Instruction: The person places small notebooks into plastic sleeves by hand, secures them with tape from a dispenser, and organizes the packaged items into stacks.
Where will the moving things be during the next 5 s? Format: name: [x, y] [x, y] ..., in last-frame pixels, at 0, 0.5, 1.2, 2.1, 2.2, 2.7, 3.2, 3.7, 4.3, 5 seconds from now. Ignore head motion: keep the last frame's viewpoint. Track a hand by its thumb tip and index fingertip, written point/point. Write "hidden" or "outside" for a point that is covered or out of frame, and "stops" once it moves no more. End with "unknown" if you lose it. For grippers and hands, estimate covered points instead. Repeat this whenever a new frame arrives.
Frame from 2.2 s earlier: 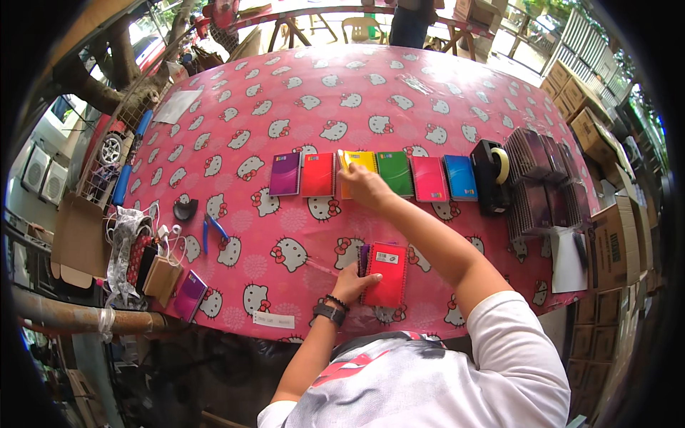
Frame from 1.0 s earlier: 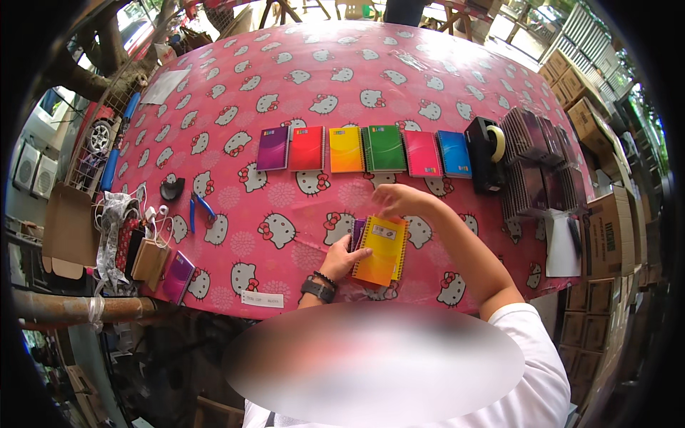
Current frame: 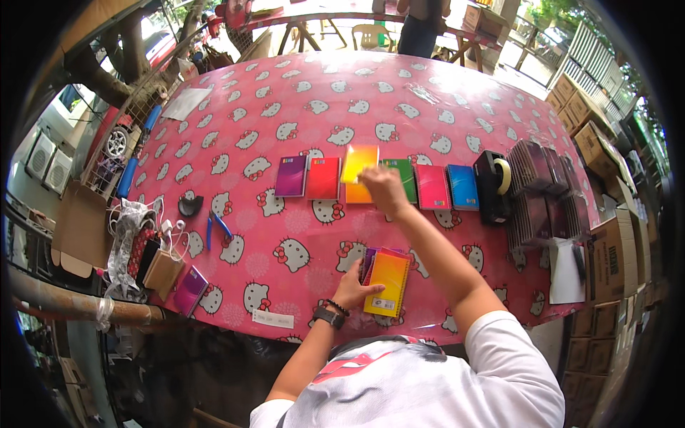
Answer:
stack of small spiral notebooks: [385, 282] [387, 283] [383, 281] [395, 268] [393, 267] [382, 274] [380, 288] stops
yellow spiral notebook: [360, 164] [355, 180] stops
green spiral notebook: [401, 179] [400, 177] [413, 174] [408, 232] [407, 239] [401, 276] [391, 284] [391, 285] [383, 287] hidden
pink spiral notebook: [432, 186] [432, 186] [432, 186] [432, 186] [432, 186] [432, 186] [429, 186] [424, 185] [429, 189] [384, 281]
left hand: [382, 287]/[367, 259] [382, 282]/[366, 259] [379, 279]/[366, 257] [398, 284]/[390, 253] [398, 283]/[389, 253] [386, 276]/[376, 262] [378, 279]/[370, 271] [373, 277]/[369, 270] [369, 274]/[366, 270] [376, 282]/[370, 268]
right hand: [371, 192]/[368, 182] [396, 205]/[387, 187] [433, 173]/[432, 160] [391, 282]/[405, 257] [389, 281]/[405, 255] [428, 230]/[427, 210] [430, 211]/[431, 188] [420, 185]/[445, 174] [426, 192]/[436, 176] [453, 189]/[464, 184]

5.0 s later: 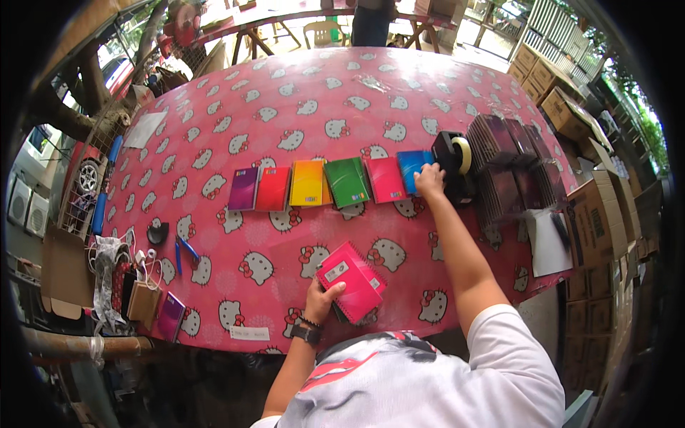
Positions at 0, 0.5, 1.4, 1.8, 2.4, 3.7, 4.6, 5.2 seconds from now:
stack of small spiral notebooks: [351, 285] [356, 283] [355, 282] [347, 279] [353, 277] [340, 272] [344, 263] [356, 253]
pink spiral notebook: [351, 281] [356, 280] [354, 279] [359, 305] hidden hidden hidden hidden
blue spiral notebook: [415, 171] [419, 172] [424, 167] [344, 273] hidden [342, 273] [343, 266] [352, 260]
clear plastic wrapping sheet: [321, 269] [321, 269] [321, 269] [321, 269] [321, 269] [358, 267] [349, 262] [357, 253]
left hand: [344, 283]/[337, 269] [347, 282]/[341, 269] [347, 281]/[340, 267] [350, 280]/[344, 266] [356, 300]/[335, 256] [342, 261]/[329, 261] [350, 267]/[334, 259] [354, 264]/[323, 255]
right hand: [415, 175]/[427, 168] [415, 177]/[437, 165] [420, 176]/[434, 159] [354, 297]/[355, 261] [362, 302]/[362, 255] [402, 253]/[404, 253] [355, 280]/[355, 270] [372, 270]/[373, 246]

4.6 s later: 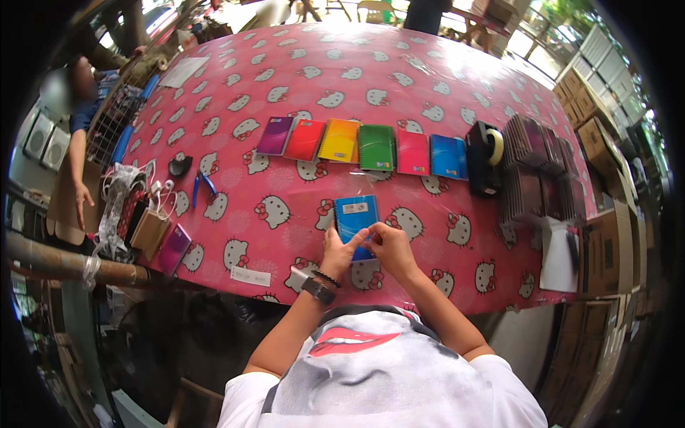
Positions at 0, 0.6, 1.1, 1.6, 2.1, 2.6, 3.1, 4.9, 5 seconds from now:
stack of small spiral notebooks: [356, 226] [370, 220] [368, 223] [371, 220] [368, 221] [361, 219] [359, 229] stops
blue spiral notebook: [356, 226] [370, 220] [368, 223] [371, 220] [368, 221] [360, 217] [360, 228] stops
clear plastic wrapping sheet: [362, 228] [375, 219] [373, 223] [377, 217] [373, 218] [366, 222] [348, 234] [361, 225] [361, 227]
left hand: [362, 230]/[347, 221] [366, 230]/[338, 215] [364, 231]/[337, 217] [366, 225]/[339, 217] [364, 228]/[338, 215] [359, 228]/[336, 218] [314, 242]/[295, 228] [345, 276]/[351, 255] [336, 242]/[335, 220]
right hand: [365, 243]/[367, 233] [383, 238]/[389, 215] [404, 252]/[406, 248] [374, 229]/[384, 203] [372, 232]/[379, 198] [368, 232]/[361, 206] [369, 234]/[360, 206] [355, 221]/[358, 223] [354, 222]/[357, 223]

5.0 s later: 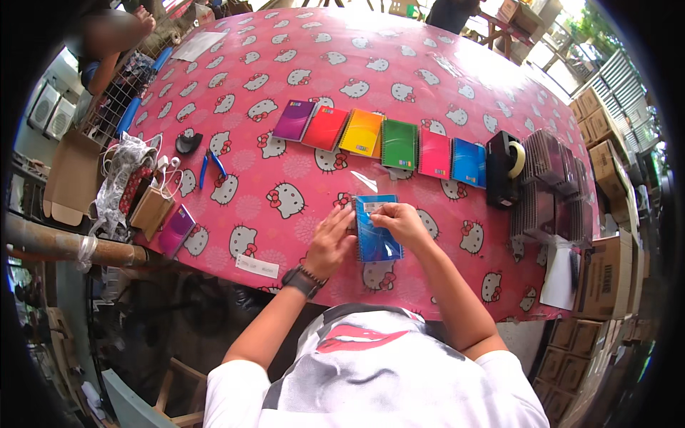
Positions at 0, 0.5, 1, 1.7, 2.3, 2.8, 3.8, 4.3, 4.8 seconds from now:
clear plastic wrapping sheet: [372, 221] [377, 226] [375, 226] [375, 228] [374, 227] [383, 228] [384, 212] [383, 206] [384, 203]
left hand: [352, 237]/[353, 214] [366, 241]/[360, 205] [376, 248]/[383, 209] [379, 247]/[381, 207] [379, 250]/[376, 198] [374, 236]/[349, 189] [348, 218]/[359, 204] [367, 192]/[369, 171] [366, 188]/[373, 165]
right hand: [373, 218]/[374, 219] [380, 263]/[378, 206] unknown

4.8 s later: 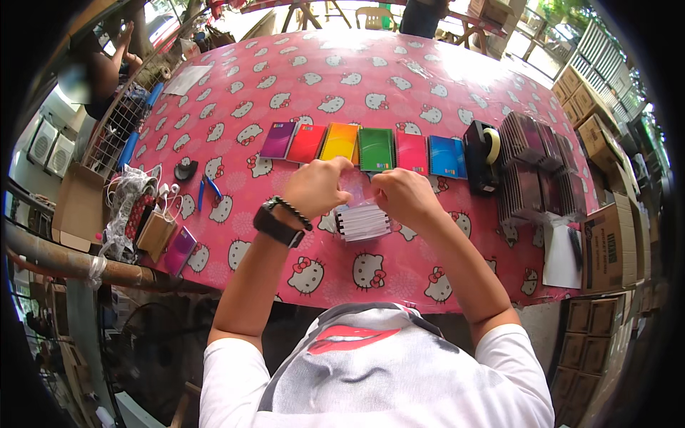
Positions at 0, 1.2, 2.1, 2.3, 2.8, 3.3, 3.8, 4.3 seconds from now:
clear plastic wrapping sheet: [361, 203] [363, 220] stops
left hand: [342, 191]/[346, 170] [326, 265]/[351, 232] [330, 267]/[351, 232] [337, 264]/[364, 232] [328, 270]/[345, 228] [329, 255]/[359, 226] [338, 251]/[367, 225] [333, 251]/[364, 225]
right hand: [382, 195]/[380, 191] [402, 258]/[363, 248] [399, 261]/[361, 251] [394, 262]/[361, 250] [405, 250]/[367, 238] [391, 233]/[373, 215] [501, 178]/[504, 178] [492, 190]/[490, 197]

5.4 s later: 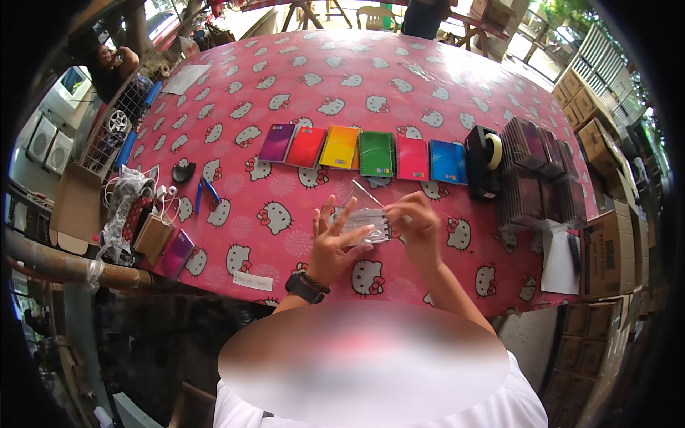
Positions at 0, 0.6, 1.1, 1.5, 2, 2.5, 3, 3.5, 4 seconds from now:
stack of small spiral notebooks: [361, 227] [364, 227] [362, 226] [364, 228] [357, 228] [355, 229] [362, 226] [364, 226] [388, 220]
clear plastic wrapping sheet: [362, 217] [364, 224] [362, 223] [364, 225] [357, 226] [356, 227] [362, 225] [364, 225] [393, 218]
left hand: [368, 248]/[368, 228] [364, 249]/[359, 210] [361, 243]/[355, 222] [352, 228]/[337, 200] [374, 266]/[374, 229] [369, 264]/[372, 228] [375, 263]/[378, 225] [374, 266]/[359, 218] [375, 250]/[343, 190]
right hand: [385, 220]/[388, 212] [379, 237]/[373, 197] [370, 244]/[372, 231] [357, 218]/[364, 211] [483, 178]/[487, 173] [497, 190]/[497, 192] [375, 204]/[381, 203] [378, 206]/[387, 202] [393, 249]/[394, 224]

